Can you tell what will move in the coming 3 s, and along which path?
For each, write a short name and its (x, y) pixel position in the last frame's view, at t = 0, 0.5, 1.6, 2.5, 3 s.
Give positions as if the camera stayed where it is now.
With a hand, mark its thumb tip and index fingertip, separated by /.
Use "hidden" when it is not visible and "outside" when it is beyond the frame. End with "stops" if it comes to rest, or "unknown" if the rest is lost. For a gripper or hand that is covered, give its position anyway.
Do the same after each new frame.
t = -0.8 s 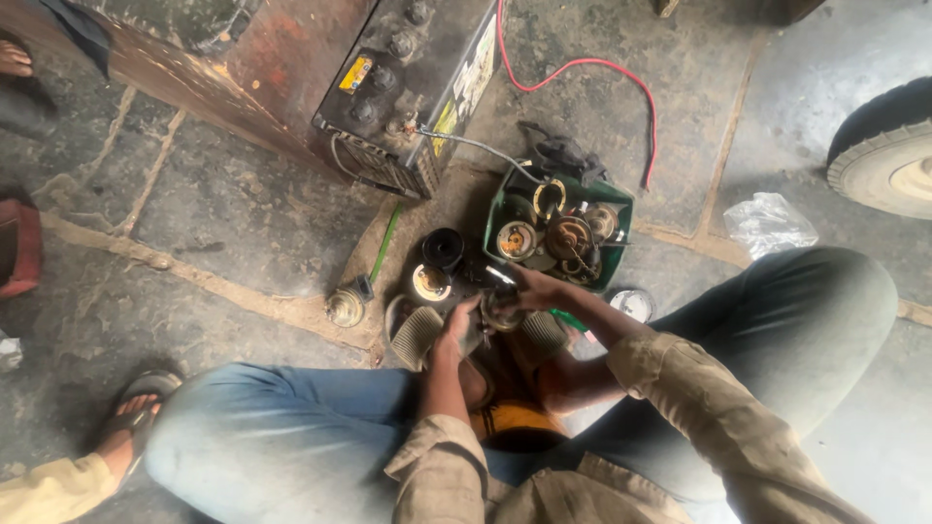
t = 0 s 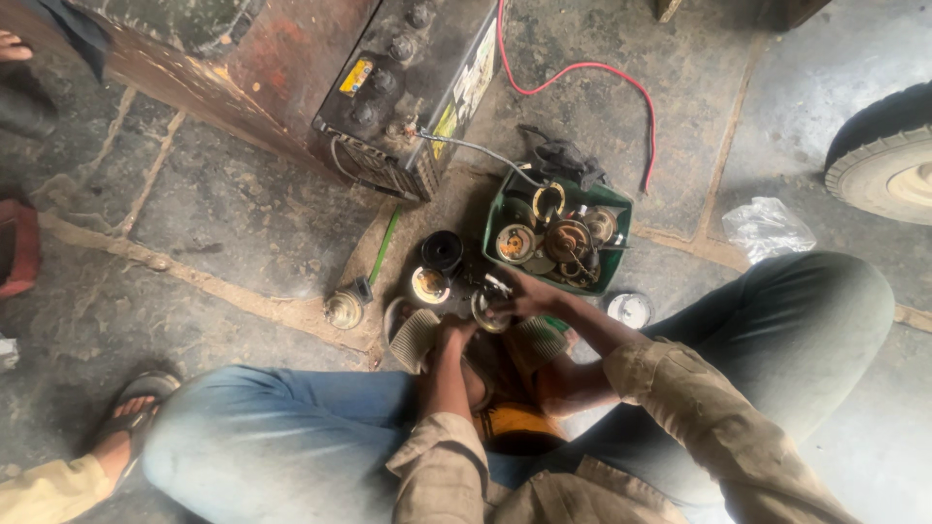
round metal horn body: (492, 306) (499, 273) (433, 235) (453, 222) (451, 220)
green-handled screwdriver with yellow shaft: (558, 323) (542, 320) (532, 288) (514, 262) (522, 266)
left hand: (501, 308)/(479, 335) (499, 261)/(489, 233) (413, 222)/(430, 210) (458, 218)/(438, 207) (455, 221)/(434, 209)
right hand: (485, 317)/(480, 267) (507, 244)/(496, 269) (510, 256)/(518, 235) (534, 266)/(521, 266) (537, 260)/(523, 276)

